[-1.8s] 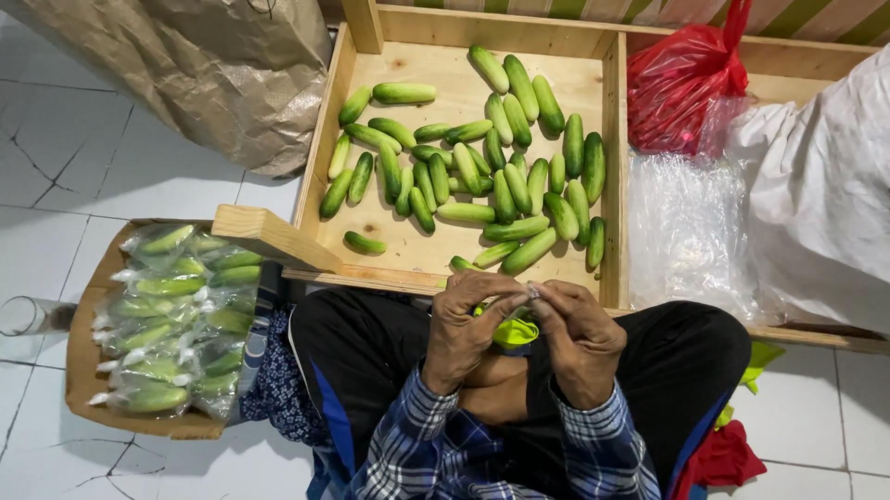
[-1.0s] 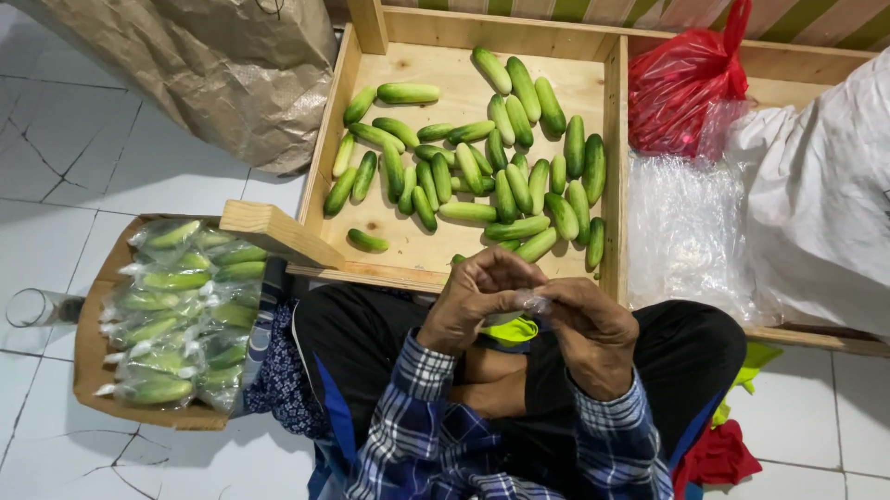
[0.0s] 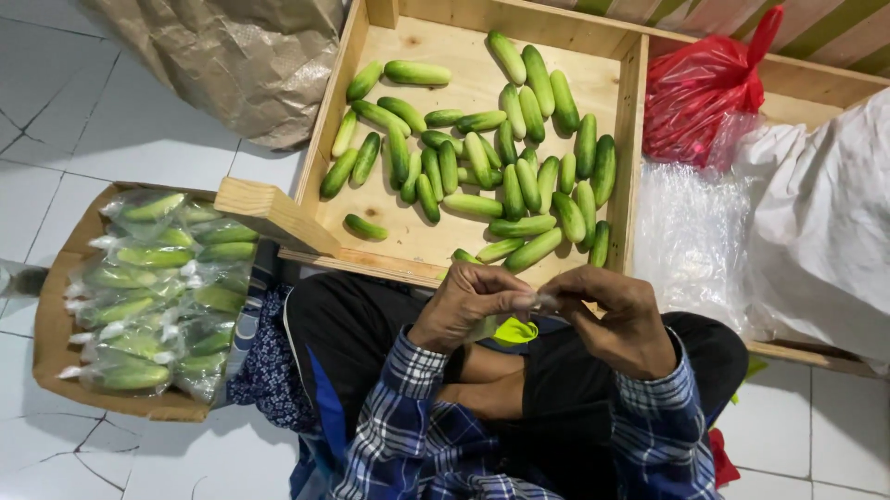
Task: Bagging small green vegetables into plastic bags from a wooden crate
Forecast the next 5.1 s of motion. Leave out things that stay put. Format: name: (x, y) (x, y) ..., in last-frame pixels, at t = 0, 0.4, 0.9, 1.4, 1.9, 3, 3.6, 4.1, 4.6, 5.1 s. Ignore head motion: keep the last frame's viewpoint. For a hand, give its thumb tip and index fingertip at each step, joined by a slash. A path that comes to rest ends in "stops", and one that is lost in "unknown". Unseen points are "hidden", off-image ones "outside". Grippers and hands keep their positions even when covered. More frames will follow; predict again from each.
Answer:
clear plastic bag of cucumber: (489, 322) (488, 320) (506, 331) (519, 332) (501, 277) (470, 278) (477, 280) (473, 284) (456, 284) (459, 275)
left hand: (536, 302)/(538, 292) (514, 280)/(516, 272) (528, 289)/(531, 287) (537, 291)/(536, 292) (508, 248)/(513, 239) (462, 302)/(472, 300) (467, 300)/(473, 294) (459, 275)/(462, 262) (448, 280)/(452, 274) (451, 282)/(451, 275)
right hand: (552, 298)/(546, 290) (619, 259)/(616, 247) (541, 290)/(543, 279) (537, 300)/(536, 278) (522, 269)/(527, 252) (493, 337)/(495, 334) (485, 320)/(483, 313) (480, 266)/(478, 263) (459, 271)/(463, 264) (456, 268)/(458, 263)

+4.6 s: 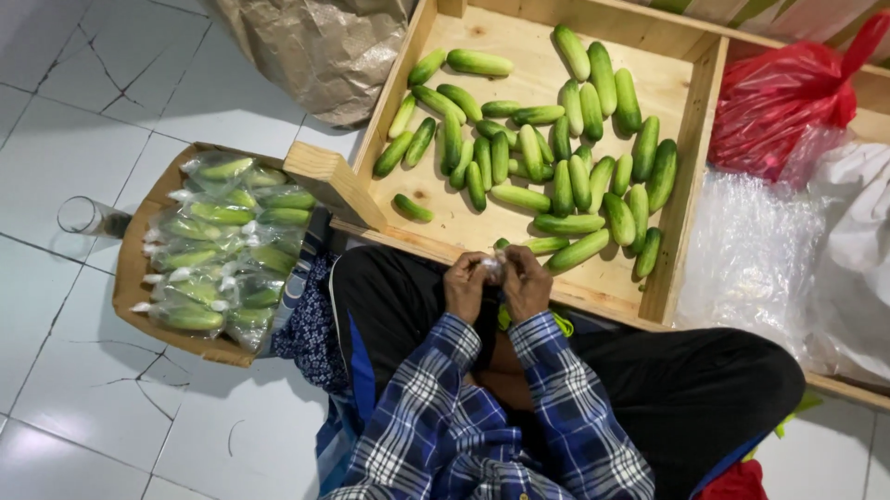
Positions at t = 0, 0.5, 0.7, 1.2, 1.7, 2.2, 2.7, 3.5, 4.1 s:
right hand: (499, 258)/(504, 251) (497, 255)/(499, 250) (494, 255)/(500, 248) (495, 263)/(495, 249) (492, 279)/(493, 264) (497, 274)/(495, 269) (491, 279)/(492, 271) (498, 268)/(498, 267) (494, 268)/(498, 263)

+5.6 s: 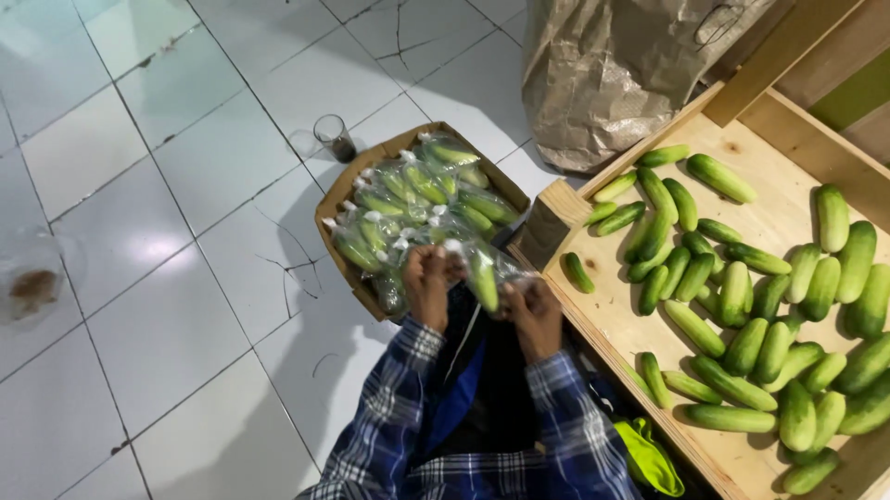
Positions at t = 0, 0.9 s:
clear plastic bag of cucumber: (484, 278) (450, 226)
left hand: (439, 247)/(442, 250) (419, 206)/(420, 210)
right hand: (504, 285)/(511, 291) (452, 262)/(468, 232)

